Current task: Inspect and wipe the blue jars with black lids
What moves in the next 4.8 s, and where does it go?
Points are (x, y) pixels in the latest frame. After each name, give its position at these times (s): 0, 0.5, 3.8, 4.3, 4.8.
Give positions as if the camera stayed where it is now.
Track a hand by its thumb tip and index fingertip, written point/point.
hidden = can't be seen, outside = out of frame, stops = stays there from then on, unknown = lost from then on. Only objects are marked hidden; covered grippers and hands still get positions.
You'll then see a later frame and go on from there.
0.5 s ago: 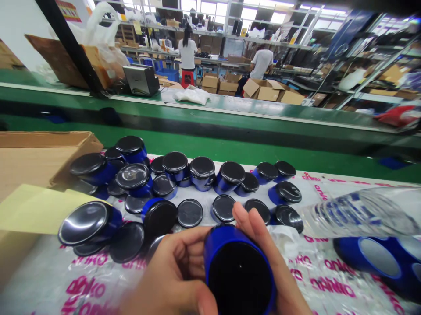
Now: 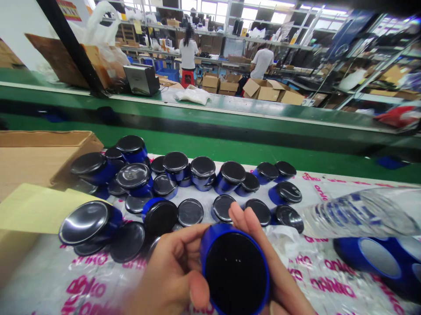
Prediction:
blue jar with black lid: (234, 268) (235, 264) (200, 136) stops
blue jar with black lid: (230, 177) (230, 177) (217, 262) (218, 258) (212, 258)
left hand: (214, 237)/(220, 228) (216, 283)/(233, 252) (231, 289)/(222, 222) (217, 268)/(210, 210) (215, 278)/(209, 227)
right hand: (263, 241)/(242, 206) (224, 307)/(234, 221) unknown

